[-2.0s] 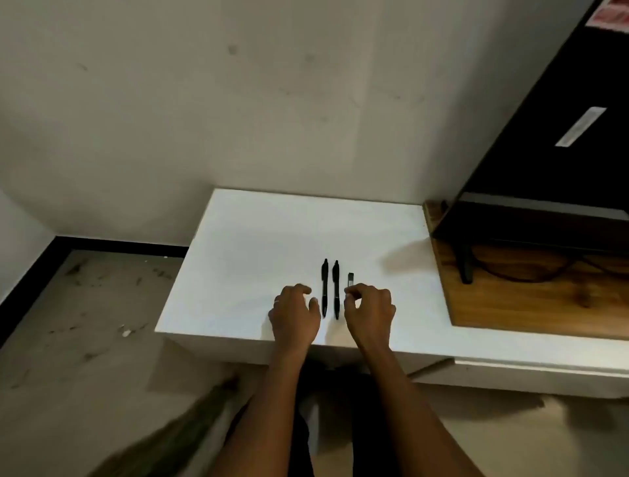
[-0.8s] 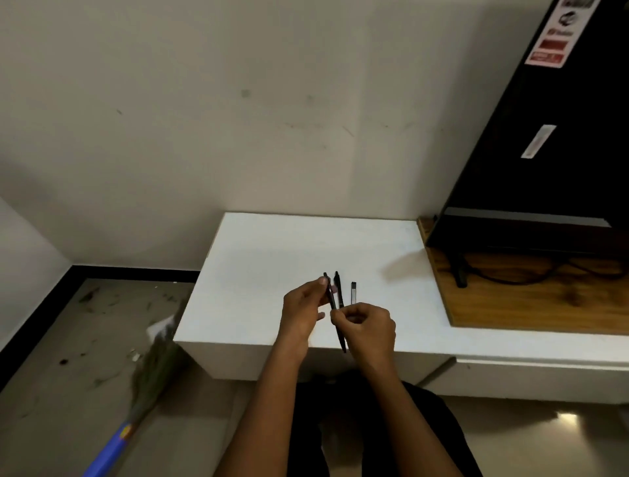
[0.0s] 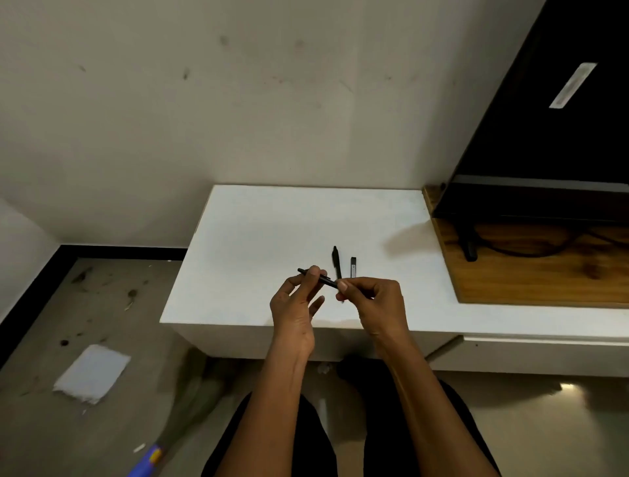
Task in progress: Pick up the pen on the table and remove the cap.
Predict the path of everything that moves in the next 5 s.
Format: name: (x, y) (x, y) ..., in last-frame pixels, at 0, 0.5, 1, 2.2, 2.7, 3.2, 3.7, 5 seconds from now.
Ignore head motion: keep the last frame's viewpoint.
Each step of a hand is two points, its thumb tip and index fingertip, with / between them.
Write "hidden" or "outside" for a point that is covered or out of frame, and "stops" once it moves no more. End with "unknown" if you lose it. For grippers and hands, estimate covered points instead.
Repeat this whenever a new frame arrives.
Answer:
black mechanical pencil: (337, 285) (341, 273) (343, 277) (358, 272) (354, 272) stops
left hand: (319, 272)/(315, 277) (309, 252)/(315, 251) (308, 251)/(311, 260) (303, 261)/(305, 261) (330, 246)/(332, 249) (325, 247)/(326, 251) (302, 248)/(302, 251) (316, 264)/(312, 258)
right hand: (341, 281)/(337, 284) (344, 276)/(342, 268) (342, 278)/(339, 274) (360, 274)/(359, 272) (354, 275)/(353, 269) (348, 274)/(349, 269) (345, 275)/(344, 270) (349, 274)/(351, 269)

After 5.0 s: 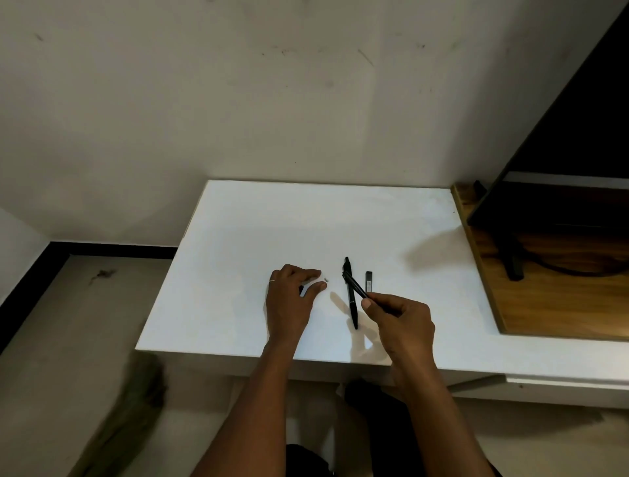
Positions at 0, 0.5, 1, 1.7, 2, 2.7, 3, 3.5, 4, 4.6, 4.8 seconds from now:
black mechanical pencil: (367, 298) (367, 296) (355, 293) (319, 303) (325, 302) (329, 293) (329, 283) (333, 275) (323, 277) (325, 277) (346, 290)
translucent lead refill case: (369, 286) (369, 286) (369, 286) (369, 286) (369, 286) (378, 298) (376, 285) (365, 261) (357, 263) (379, 258) (412, 256)
square black refill case lid: (369, 275) (369, 275) (369, 275) (369, 275) (369, 275) (372, 281) (373, 264) (358, 254) (352, 260) (355, 257) hidden
left hand: (324, 281)/(319, 273) (322, 275)/(310, 262) (330, 266)/(334, 269) (309, 267)/(310, 273) (317, 266)/(320, 271) (331, 257)/(331, 261) (335, 256)/(339, 263) (354, 248)/(354, 250) (345, 255)/(348, 259) (348, 253)/(350, 259) (371, 280)/(371, 286)
right hand: (365, 299)/(367, 292) (368, 297)/(368, 291) (357, 291)/(352, 290) (399, 283)/(389, 274) (369, 273)/(379, 285) (372, 283)/(375, 285) (366, 273)/(369, 271) (364, 262)/(360, 250) (357, 263)/(355, 260) (372, 258)/(369, 257) (404, 249)/(402, 248)

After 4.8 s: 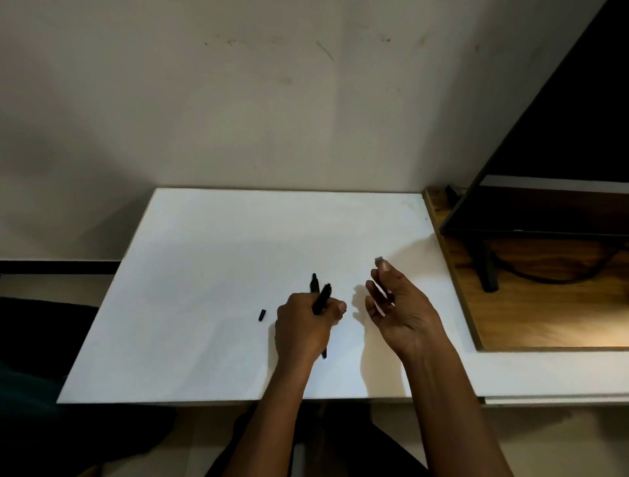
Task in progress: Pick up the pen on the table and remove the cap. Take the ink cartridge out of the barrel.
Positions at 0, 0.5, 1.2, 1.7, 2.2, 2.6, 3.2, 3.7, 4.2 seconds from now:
black mechanical pencil: (314, 313) (333, 315) (311, 302) (313, 299) (310, 298) (300, 294) (300, 291) (294, 294) (293, 302)
translucent lead refill case: (384, 278) (399, 279) (352, 284) (354, 291) (346, 289) (335, 283) (337, 281) (331, 281) (331, 280)
left hand: (341, 300)/(341, 307) (353, 303)/(346, 301) (342, 273)/(345, 271) (355, 284)/(348, 280) (347, 283)/(338, 273) (339, 277)/(323, 266) (337, 275)/(333, 267) (330, 274)/(325, 267) (328, 274)/(322, 270)
right hand: (377, 266)/(374, 264) (387, 265)/(382, 261) (348, 270)/(338, 271) (358, 273)/(355, 274) (362, 281)/(359, 282) (357, 288)/(352, 287) (353, 290)/(350, 286) (356, 286)/(355, 278) (358, 279)/(357, 275)

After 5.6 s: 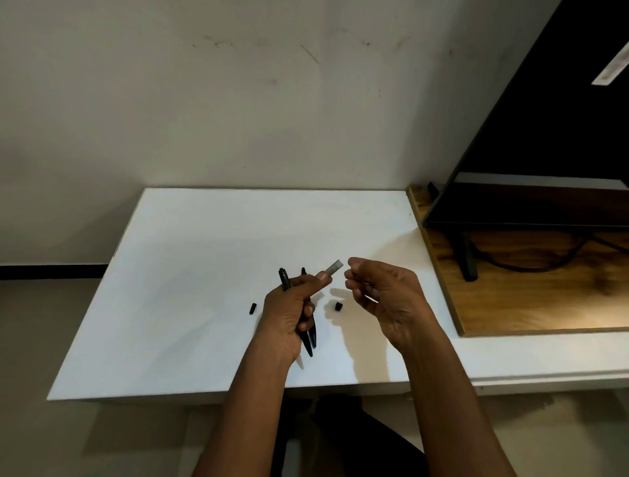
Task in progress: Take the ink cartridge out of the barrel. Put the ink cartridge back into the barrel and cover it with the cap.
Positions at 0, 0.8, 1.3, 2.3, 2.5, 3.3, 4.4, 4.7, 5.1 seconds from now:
black mechanical pencil: (297, 313) (288, 293) (290, 292) (309, 286) (308, 286) (309, 285) (224, 274) (228, 277) (233, 276)
translucent lead refill case: (325, 274) (354, 315) stops
left hand: (327, 277)/(321, 278) (315, 277)/(317, 278) (315, 273)/(316, 278) (331, 273)/(335, 261) (331, 273)/(334, 261) (332, 272)/(334, 258) (238, 253)/(234, 247) (249, 262)/(243, 255) (254, 266)/(248, 256)
right hand: (352, 267)/(349, 265) (371, 303)/(367, 304) (367, 288)/(370, 280) (367, 244)/(370, 236) (366, 245)/(368, 238) (354, 249)/(358, 241) (302, 279)/(296, 274) (296, 287)/(283, 296) (293, 285)/(283, 287)

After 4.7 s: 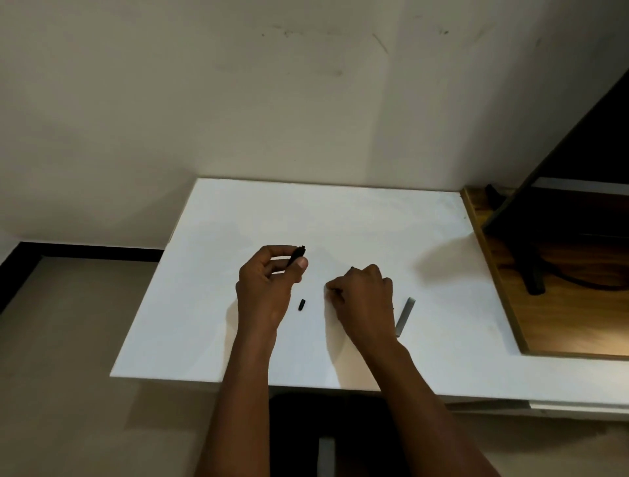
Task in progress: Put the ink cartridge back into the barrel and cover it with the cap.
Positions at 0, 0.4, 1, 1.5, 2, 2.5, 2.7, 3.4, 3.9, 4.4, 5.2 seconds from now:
black mechanical pencil: (284, 271) (288, 272) (312, 274) (322, 268) (317, 276) (329, 276) (334, 276) (321, 275) (261, 280) (265, 279) (306, 285)
small black pencil end cap: (302, 305) (302, 305) (302, 305) (302, 305) (302, 305) (302, 305) (302, 305) (302, 305) (302, 305) (312, 288) (333, 257)
tiny white eraser plug: hidden hidden hidden hidden hidden hidden hidden hidden (267, 235) (283, 244) hidden
left hand: (305, 258)/(299, 251) (310, 263)/(303, 252) (336, 269)/(328, 258) (352, 266)/(343, 250) (349, 275)/(340, 259) (358, 270)/(352, 256) (362, 271)/(357, 257) (350, 270)/(341, 259) (272, 249)/(266, 239) (285, 259)/(278, 248) (335, 275)/(325, 262)
right hand: (346, 286)/(332, 295) (343, 284)/(333, 286) (347, 255)/(343, 251) (359, 248)/(357, 242) (354, 256)/(352, 250) (367, 262)/(364, 248) (371, 263)/(368, 248) (355, 266)/(356, 250) (317, 308)/(309, 296) (313, 298)/(303, 296) (339, 256)/(339, 248)

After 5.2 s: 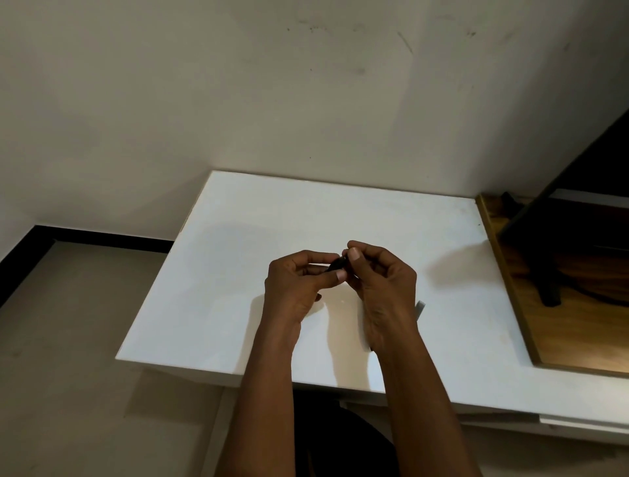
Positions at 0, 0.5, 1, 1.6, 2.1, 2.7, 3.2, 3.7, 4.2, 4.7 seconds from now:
black mechanical pencil: (317, 281) (323, 287) (322, 292) (328, 298) (406, 274) (413, 284) (415, 283) (414, 282) (412, 280) (337, 284)
small black pencil end cap: (346, 254) (349, 259) (345, 256) (350, 250) (452, 253) (467, 277) (471, 275) (471, 273) (467, 266) (329, 250)
left hand: (347, 273)/(338, 259) (344, 271)/(339, 260) (343, 268)/(339, 259) (351, 264)/(342, 257) (345, 282)/(359, 289) (355, 295)/(366, 286) (356, 292)/(364, 287) (353, 291)/(363, 286) (352, 293)/(360, 288) (299, 272)/(304, 275)
right hand: (352, 253)/(352, 245) (355, 264)/(350, 252) (349, 266)/(346, 248) (351, 258)/(346, 251) (460, 244)/(432, 254) (457, 259)/(451, 281) (457, 256)/(453, 279) (457, 255)/(455, 279) (471, 249)/(446, 268) (330, 270)/(340, 286)

